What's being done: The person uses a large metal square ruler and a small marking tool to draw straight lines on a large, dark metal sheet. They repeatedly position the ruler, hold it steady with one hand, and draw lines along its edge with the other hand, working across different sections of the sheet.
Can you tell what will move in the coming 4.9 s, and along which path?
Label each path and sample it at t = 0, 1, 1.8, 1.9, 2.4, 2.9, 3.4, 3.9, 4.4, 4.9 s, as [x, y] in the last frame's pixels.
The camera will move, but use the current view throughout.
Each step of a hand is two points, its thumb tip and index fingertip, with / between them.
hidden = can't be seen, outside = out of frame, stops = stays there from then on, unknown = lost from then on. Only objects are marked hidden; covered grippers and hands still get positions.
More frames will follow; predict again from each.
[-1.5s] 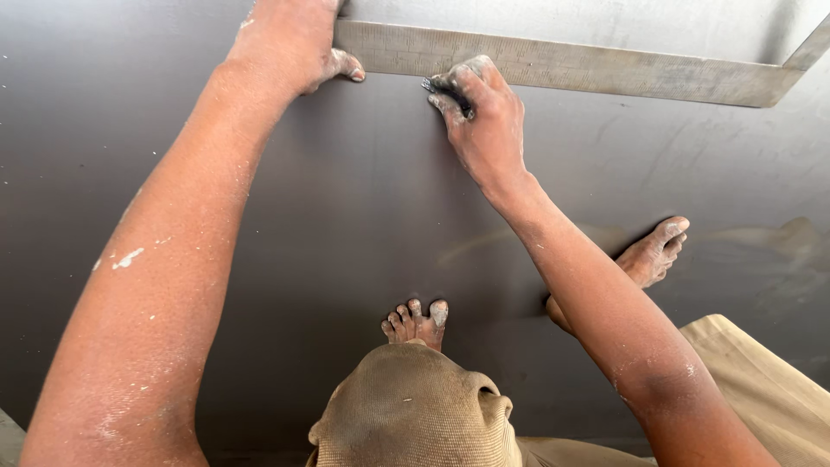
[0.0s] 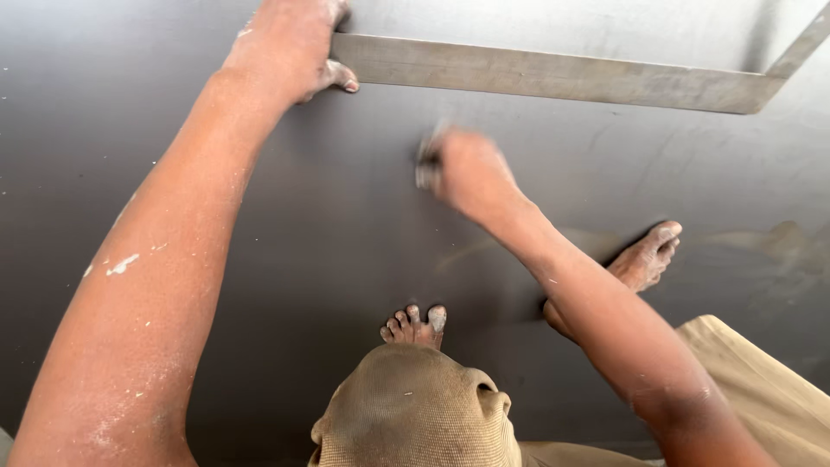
large L-shaped metal square ruler: [534, 74] [522, 70] [525, 68] [527, 71] [524, 58] [526, 74] [531, 71] [540, 70] stops
small dark metal marking tool: [425, 158] [440, 148] [399, 89] [396, 90] [394, 75] [399, 93] [392, 122] [374, 83] [381, 95] [369, 81]
left hand: [361, 84]/[336, 25] [351, 90]/[322, 36] [359, 85]/[317, 44] [359, 84]/[311, 52] [360, 74]/[308, 60] [362, 83]/[335, 29] [358, 87]/[337, 27] [362, 81]/[325, 32] [356, 87]/[333, 29] [358, 87]/[339, 18]
right hand: [428, 163]/[430, 145] [440, 168]/[445, 157] [401, 103]/[407, 88] [407, 97]/[409, 85] [422, 98]/[417, 80] [402, 99]/[409, 89] [389, 147]/[393, 128] [398, 98]/[393, 84] [384, 128]/[388, 112] [394, 111]/[385, 105]

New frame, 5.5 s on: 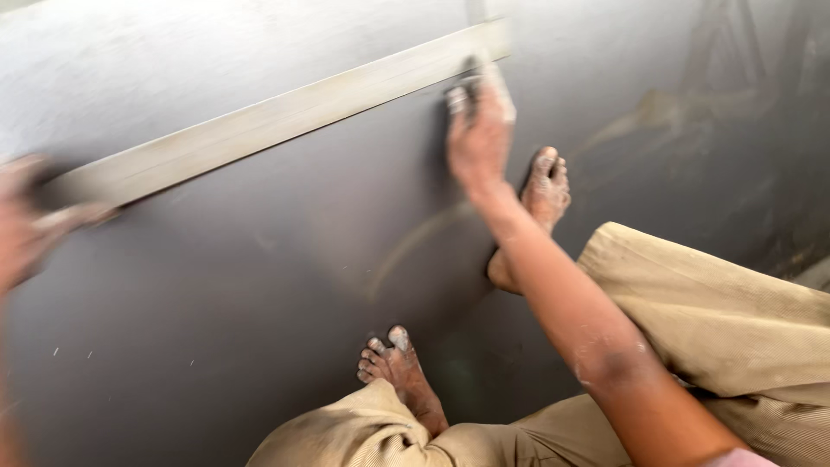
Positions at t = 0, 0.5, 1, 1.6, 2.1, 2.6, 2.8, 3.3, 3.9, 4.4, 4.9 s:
large L-shaped metal square ruler: [285, 117] [282, 132] [296, 113] [311, 109] [322, 114] [326, 116] [326, 114] [331, 124] [327, 123] [325, 121] outside
small dark metal marking tool: [266, 179] [358, 144] [443, 112] [431, 144] [425, 113] [418, 104] [416, 101] [431, 120] [415, 109] [429, 158] [504, 177]
right hand: [450, 93]/[469, 56] [436, 122]/[446, 91] [450, 109]/[452, 65] [435, 143]/[437, 131] [427, 123]/[432, 107] [422, 110]/[424, 95] [426, 107]/[425, 96] [434, 136]/[438, 126] [424, 115]/[428, 107] [437, 166]/[440, 150] [500, 188]/[509, 171]

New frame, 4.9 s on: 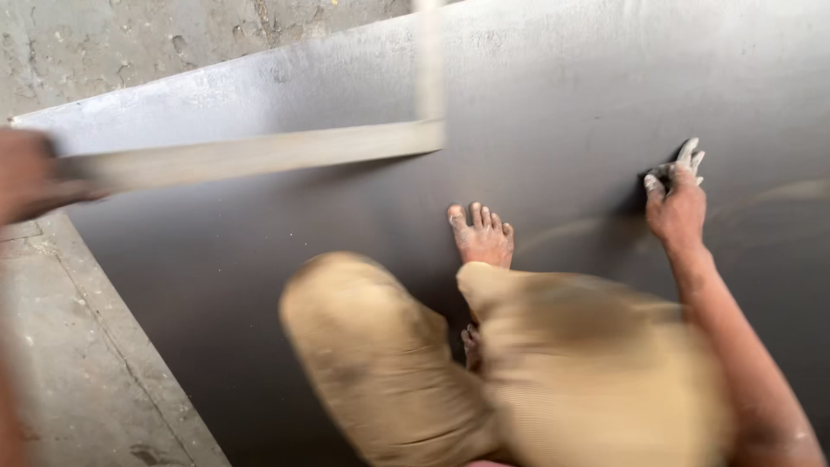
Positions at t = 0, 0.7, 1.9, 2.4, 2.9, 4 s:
large L-shaped metal square ruler: [253, 156] [302, 119] [342, 127] stops
small dark metal marking tool: [652, 175] hidden [457, 136] [454, 134] [459, 137] [442, 134]
left hand: [149, 200]/[94, 170] [265, 152]/[227, 116] [310, 155]/[269, 118] [313, 152]/[272, 131] stops
right hand: [646, 184]/[659, 171] [586, 23]/[567, 26] [465, 145]/[464, 131] [469, 139]/[466, 132] [465, 147]/[468, 136] [446, 142]/[448, 132]

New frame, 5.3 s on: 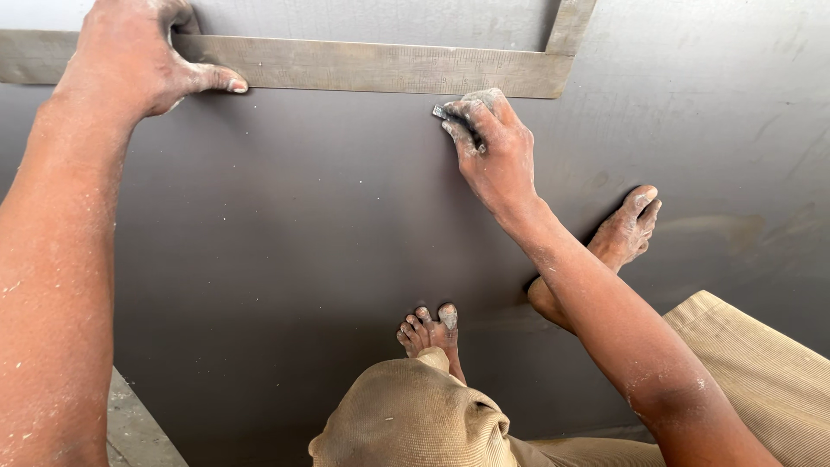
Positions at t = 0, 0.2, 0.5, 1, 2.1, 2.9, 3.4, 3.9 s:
small dark metal marking tool: [442, 113] [444, 111] [447, 102] [445, 192] [443, 101] [433, 114] [425, 106] [432, 109]
right hand: [447, 124]/[453, 109] [448, 122]/[453, 106] [455, 114]/[460, 102] [447, 192]/[448, 176] [445, 117]/[453, 103] [436, 134]/[444, 118] [443, 132]/[445, 129] [437, 119]/[443, 104]

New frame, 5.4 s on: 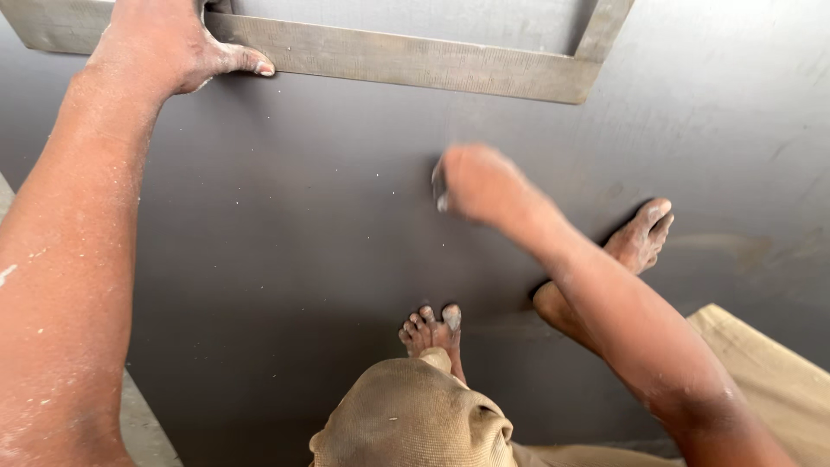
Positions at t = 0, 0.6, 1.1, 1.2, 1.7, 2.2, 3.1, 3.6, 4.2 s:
large L-shaped metal square ruler: [309, 48] [299, 46] [307, 56] [308, 59] [308, 50] [315, 57] [318, 42] [325, 33] [334, 67]
small dark metal marking tool: [438, 182] [435, 91] [422, 207] [435, 144] [436, 93] [436, 123] [440, 151] [446, 83] hidden
right hand: [443, 187]/[443, 172] [439, 105]/[446, 91] [423, 204]/[426, 189] [428, 163]/[435, 146] [459, 109]/[453, 98] [447, 131]/[448, 116] [432, 171]/[437, 155] [457, 110]/[458, 103] [472, 175]/[483, 158]

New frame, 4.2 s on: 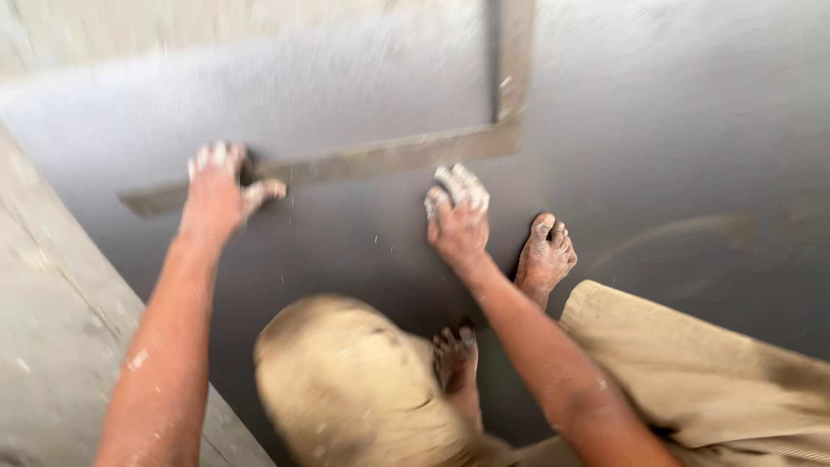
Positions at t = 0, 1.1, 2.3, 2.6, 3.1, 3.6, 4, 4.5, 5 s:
large L-shaped metal square ruler: [331, 166] [289, 165] [256, 170] [259, 166] [263, 178] [258, 182] [265, 174] stops
small dark metal marking tool: hidden [452, 191] [365, 164] [369, 159] [368, 173] [379, 236] [357, 173] [371, 188] [369, 168]
left hand: [286, 190]/[247, 156] [209, 203]/[165, 169] [231, 195]/[188, 168] [234, 192]/[188, 178] [234, 200]/[189, 181] [236, 202]/[196, 184] [240, 198]/[193, 170] [237, 195]/[187, 173] [238, 197]/[186, 185]
right hand: [433, 202]/[434, 189] [453, 200]/[454, 186] [369, 172]/[368, 160] [385, 172]/[379, 163] [372, 179]/[376, 171] [376, 239]/[375, 226] [362, 180]/[363, 169] [374, 193]/[371, 179] [374, 175]/[372, 163]

